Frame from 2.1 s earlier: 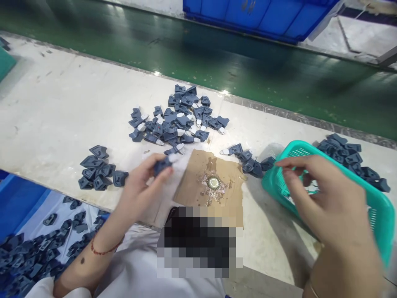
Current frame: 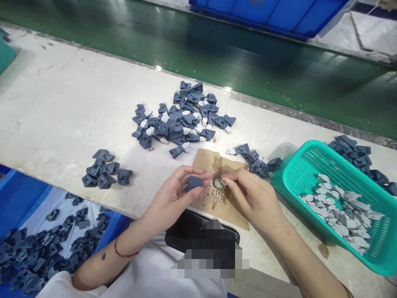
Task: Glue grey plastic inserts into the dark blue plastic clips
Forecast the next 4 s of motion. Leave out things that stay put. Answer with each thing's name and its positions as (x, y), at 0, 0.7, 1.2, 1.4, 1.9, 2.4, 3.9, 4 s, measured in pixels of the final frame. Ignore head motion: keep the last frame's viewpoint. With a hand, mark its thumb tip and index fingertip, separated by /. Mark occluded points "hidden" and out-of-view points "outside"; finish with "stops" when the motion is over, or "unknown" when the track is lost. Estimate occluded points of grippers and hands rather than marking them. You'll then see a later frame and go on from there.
dark blue plastic clip: (194, 185) (203, 190) (206, 188) (206, 188) (208, 191) (210, 193) (206, 200) (207, 201)
grey plastic insert: (223, 182) (223, 181) (230, 180) (232, 184) (227, 190) (222, 193) (220, 199) (223, 202)
left hand: (207, 186)/(203, 177) (211, 197)/(206, 188) (209, 195)/(213, 185) (209, 195)/(209, 185) (207, 197)/(202, 195) (209, 198)/(204, 199) (213, 203)/(214, 206) (214, 208)/(218, 205)
right hand: (225, 180)/(223, 184) (226, 179)/(225, 185) (233, 176)/(228, 178) (234, 178)/(232, 184) (231, 185)/(230, 194) (223, 189)/(222, 194) (220, 199)/(223, 213) (229, 205)/(225, 214)

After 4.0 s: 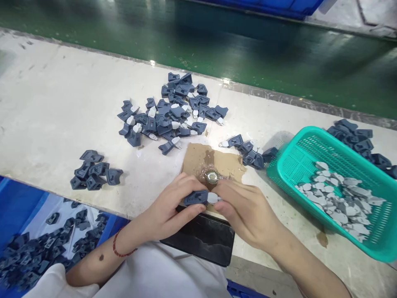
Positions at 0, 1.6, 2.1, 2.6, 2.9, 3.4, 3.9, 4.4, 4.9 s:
dark blue plastic clip: (196, 198) (102, 137) stops
grey plastic insert: (213, 198) (112, 130) (111, 126) stops
dark blue plastic clip: hidden hidden (92, 158) (95, 153) (93, 158) (173, 188) (189, 189) (197, 189) (197, 190)
grey plastic insert: hidden (299, 171) (244, 180) (236, 178) (229, 174) (211, 176) (220, 175) (217, 180) (210, 185)
left hand: (204, 204)/(209, 200) (106, 143)/(82, 116) (107, 155)/(105, 150) (108, 154)/(109, 148) (86, 140)/(105, 157) (185, 191)/(181, 181) (199, 196)/(202, 188) (206, 199)/(201, 187) (208, 197)/(200, 188)
right hand: (217, 200)/(216, 210) (297, 173)/(294, 164) (243, 176)/(238, 177) (236, 168)/(238, 177) (228, 171)/(228, 174) (211, 175)/(216, 182) (218, 170)/(223, 179) (220, 173)/(224, 183) (209, 183)/(214, 194)

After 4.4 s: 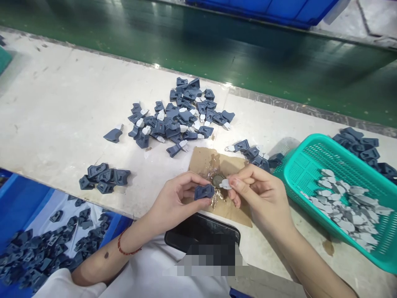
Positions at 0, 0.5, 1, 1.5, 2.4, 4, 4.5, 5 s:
dark blue plastic clip: (204, 192) (204, 193) (203, 195) (207, 198) (220, 217) (164, 167) (155, 144) (155, 144)
grey plastic insert: (225, 184) (217, 189) (213, 192) (222, 193) (229, 202) (167, 156) (153, 132) (153, 132)
left hand: (213, 203)/(208, 190) (214, 201)/(207, 191) (214, 202)/(207, 193) (218, 202)/(213, 193) (232, 208)/(238, 227) (171, 163)/(175, 163) (133, 152)/(124, 133) (127, 176)/(124, 167)
right hand: (228, 177)/(232, 187) (216, 186)/(221, 197) (215, 191)/(218, 200) (216, 204)/(216, 176) (205, 226)/(213, 186) (296, 179)/(299, 184) unknown

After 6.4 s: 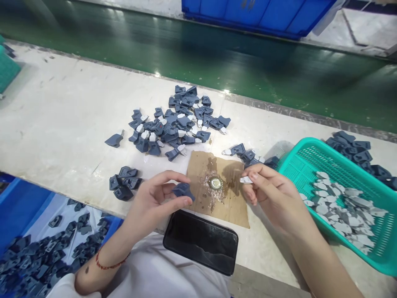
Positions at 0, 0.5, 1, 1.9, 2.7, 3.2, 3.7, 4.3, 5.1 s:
dark blue plastic clip: (184, 191) (201, 190) (197, 186) (198, 189) (202, 194) (201, 197) (224, 225) stops
grey plastic insert: (246, 180) (239, 179) (235, 176) (220, 179) (214, 190) (211, 194) (226, 206) (227, 206) (228, 209)
left hand: (192, 197)/(189, 185) (205, 195)/(197, 186) (202, 193)/(200, 183) (203, 195)/(209, 188) (207, 196)/(211, 196) (206, 197)/(207, 207) (226, 209)/(238, 225) (229, 212)/(234, 229) (226, 214)/(222, 227)
right hand: (246, 172)/(245, 181) (236, 176)/(231, 178) (236, 174)/(228, 176) (224, 184)/(219, 181) (217, 188)/(215, 189) (213, 192)/(211, 196) (215, 219)/(216, 189) (218, 216)/(217, 192) (212, 218)/(212, 194)

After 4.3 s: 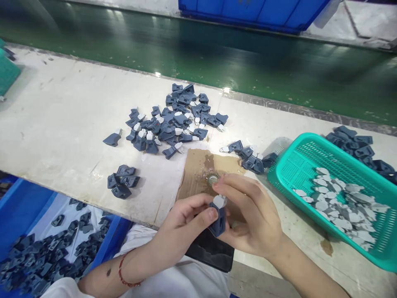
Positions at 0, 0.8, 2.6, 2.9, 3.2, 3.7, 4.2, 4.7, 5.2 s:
dark blue plastic clip: (217, 219) (218, 220) (110, 114) stops
grey plastic insert: (220, 201) (221, 205) (119, 114) stops
dark blue plastic clip: hidden hidden (133, 182) (134, 180) (133, 178) (136, 170) (187, 188) (191, 185) (192, 186)
grey plastic insert: hidden hidden (306, 164) (248, 178) (234, 175) (235, 175) (230, 175) (218, 176) (225, 172)
left hand: (223, 208)/(230, 225) (222, 211)/(218, 223) (142, 181)/(147, 174) (142, 178)/(146, 174) (141, 177)/(144, 175) (136, 166)/(148, 164) (196, 195)/(200, 184) (198, 190)/(204, 178) (198, 191)/(204, 182)
right hand: (214, 212)/(211, 188) (207, 214)/(207, 191) (296, 167)/(296, 159) (249, 176)/(243, 170) (234, 175)/(225, 173) (234, 168)/(229, 171) (232, 168)/(234, 178) (217, 170)/(220, 181) (222, 173)/(219, 174)

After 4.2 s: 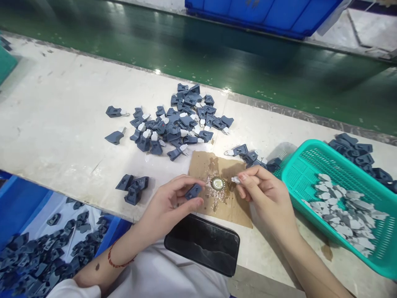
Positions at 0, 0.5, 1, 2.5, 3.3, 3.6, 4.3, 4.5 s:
dark blue plastic clip: (194, 192) (197, 188) (198, 189) (196, 189) (201, 194) (202, 195) (205, 203) (208, 204)
grey plastic insert: (236, 180) (224, 180) (232, 176) (220, 181) (217, 189) (213, 192) (216, 205) (219, 207)
left hand: (202, 199)/(206, 188) (203, 194)/(210, 182) (203, 194)/(209, 185) (202, 195)/(209, 184) (206, 199)/(214, 192) (208, 200)/(215, 195) (210, 208)/(220, 197) (212, 211)/(222, 197)
right hand: (239, 172)/(240, 183) (223, 174)/(226, 184) (229, 177)/(225, 178) (223, 184)/(222, 184) (220, 186)/(226, 195) (216, 187)/(221, 197) (217, 202)/(223, 205) (229, 204)/(215, 186)

